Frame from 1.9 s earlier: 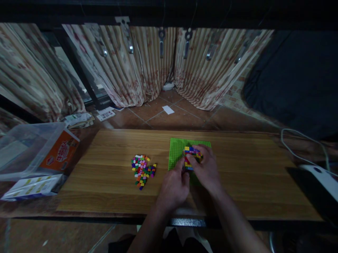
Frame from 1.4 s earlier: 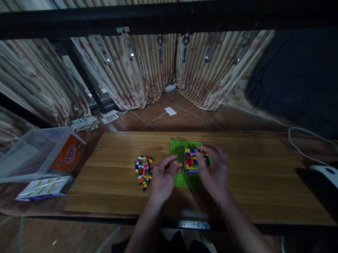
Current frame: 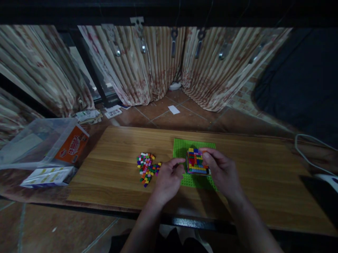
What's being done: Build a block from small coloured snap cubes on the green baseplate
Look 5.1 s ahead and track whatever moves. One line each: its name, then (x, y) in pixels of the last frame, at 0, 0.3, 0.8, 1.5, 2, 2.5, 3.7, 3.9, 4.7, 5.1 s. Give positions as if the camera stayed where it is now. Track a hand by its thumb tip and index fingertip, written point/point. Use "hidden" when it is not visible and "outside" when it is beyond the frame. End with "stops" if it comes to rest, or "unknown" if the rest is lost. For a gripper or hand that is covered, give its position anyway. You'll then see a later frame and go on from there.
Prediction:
small orange brick: (202, 153) (199, 156) (196, 158) (188, 163) hidden hidden hidden hidden hidden hidden
small pink brick: hidden hidden hidden hidden hidden hidden (186, 161) (187, 164) (212, 151) (212, 152)
left hand: (183, 166)/(187, 161) (184, 166)/(188, 161) (183, 167)/(188, 162) (187, 170)/(193, 162) (190, 172)/(194, 162) (191, 173)/(192, 160) (188, 163)/(188, 159) (189, 163)/(190, 161) (191, 164)/(195, 162) (193, 164)/(195, 164)
right hand: (204, 154)/(198, 152) (201, 155)/(196, 150) (199, 157)/(198, 157) (192, 162)/(188, 164) (196, 157)/(198, 151) (193, 158)/(198, 148) (209, 155)/(204, 151) (206, 156)/(200, 154) (216, 151)/(211, 150) (214, 152)/(209, 151)

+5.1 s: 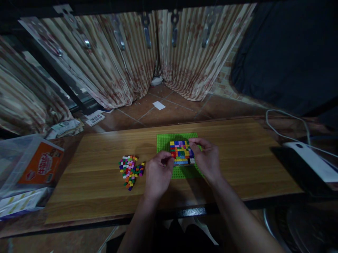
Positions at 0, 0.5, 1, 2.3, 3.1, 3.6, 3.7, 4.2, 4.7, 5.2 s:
left hand: (173, 158)/(175, 158) (176, 157)/(171, 153) (176, 157)/(171, 153) (106, 159)/(108, 157) (109, 160)/(111, 157) (157, 161)/(157, 159) (164, 161)/(164, 159) (168, 160)/(169, 160) (172, 159)/(170, 159) (172, 160)/(170, 161)
right hand: (191, 143)/(187, 142) (187, 143)/(187, 139) (186, 145)/(185, 140) (143, 175)/(138, 175) (142, 174)/(137, 178) (176, 157)/(174, 157) (176, 159)/(174, 159) (172, 160)/(172, 160) (173, 160)/(174, 158) (173, 160)/(175, 158)

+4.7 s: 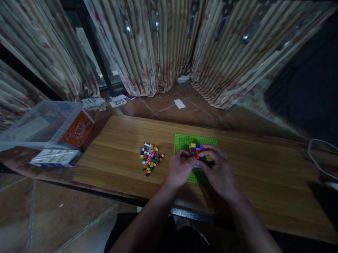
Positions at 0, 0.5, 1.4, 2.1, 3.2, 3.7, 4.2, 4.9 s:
small yellow brick: (163, 155) (163, 155) (163, 155) (163, 155) (201, 154) (201, 160) (197, 160) hidden
left hand: (195, 159)/(192, 158) (194, 160)/(192, 160) (192, 151)/(191, 156) (141, 137)/(141, 137) (171, 147)/(170, 148) (193, 156)/(194, 159) (192, 157)/(194, 158) (197, 158)/(193, 155)
right hand: (197, 160)/(198, 158) (197, 160)/(199, 159) (235, 147)/(238, 147) (169, 162)/(162, 157) (202, 157)/(195, 154) (204, 162)/(198, 159) (200, 161)/(195, 158) (202, 161)/(197, 156)

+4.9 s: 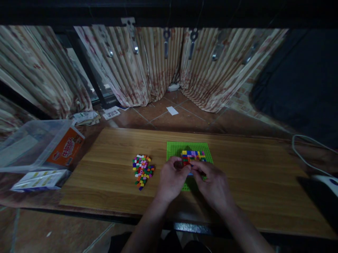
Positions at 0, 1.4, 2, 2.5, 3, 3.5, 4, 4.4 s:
small yellow brick: hidden hidden hidden (158, 162) (175, 164) (198, 161) (193, 164) (192, 164)
left hand: (189, 166)/(185, 163) (135, 151)/(137, 154) (114, 153)/(117, 155) (153, 158)/(154, 167) (175, 162)/(174, 172) (176, 161)/(174, 171) (180, 161)/(180, 169) (181, 163)/(183, 170)
right hand: (194, 169)/(189, 164) (157, 169)/(152, 168) (149, 161)/(145, 160) (159, 165)/(154, 156) (176, 167)/(172, 160) (197, 162)/(196, 157) (198, 170)/(190, 163) (196, 168)/(188, 160)

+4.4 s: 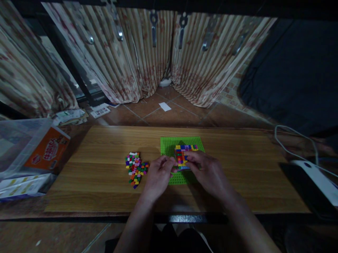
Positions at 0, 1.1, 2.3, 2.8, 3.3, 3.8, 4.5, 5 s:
left hand: (175, 158)/(177, 165) (176, 158)/(178, 165) (179, 155)/(180, 163) (179, 159)/(180, 163) (179, 161)/(180, 163) (177, 161)/(179, 164) (182, 160)/(180, 159) (119, 150)/(121, 152)
right hand: (189, 162)/(182, 155) (186, 158)/(190, 147) (200, 158)/(196, 158) (192, 161)/(190, 164) (189, 160)/(192, 156) (190, 161)/(194, 156) (206, 149)/(206, 146) (153, 171)/(146, 165)

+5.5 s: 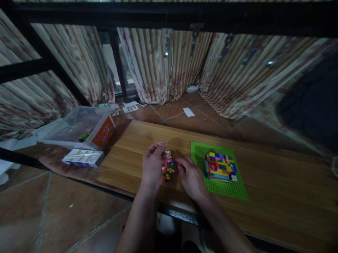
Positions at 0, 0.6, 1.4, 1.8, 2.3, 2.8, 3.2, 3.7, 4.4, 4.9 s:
small orange brick: (176, 162) (236, 163) (232, 173) (234, 171) (232, 170) (227, 170) (225, 169) hidden hidden hidden
left hand: (166, 144)/(164, 147) (210, 164)/(211, 165) (214, 164)/(214, 166) (213, 164)/(211, 163) (214, 164)/(212, 163) (214, 165)/(213, 164) (214, 166)/(213, 165) (213, 165)/(214, 166) (212, 166)/(213, 167) (208, 161)/(209, 163)
right hand: (181, 166)/(173, 162) (238, 168)/(232, 163) (233, 172)/(230, 170) (232, 172)/(232, 172) (232, 172)/(230, 171) (229, 172)/(226, 173) (225, 170)/(224, 171) (232, 170)/(229, 169) (225, 166)/(231, 164) (235, 163)/(234, 162)

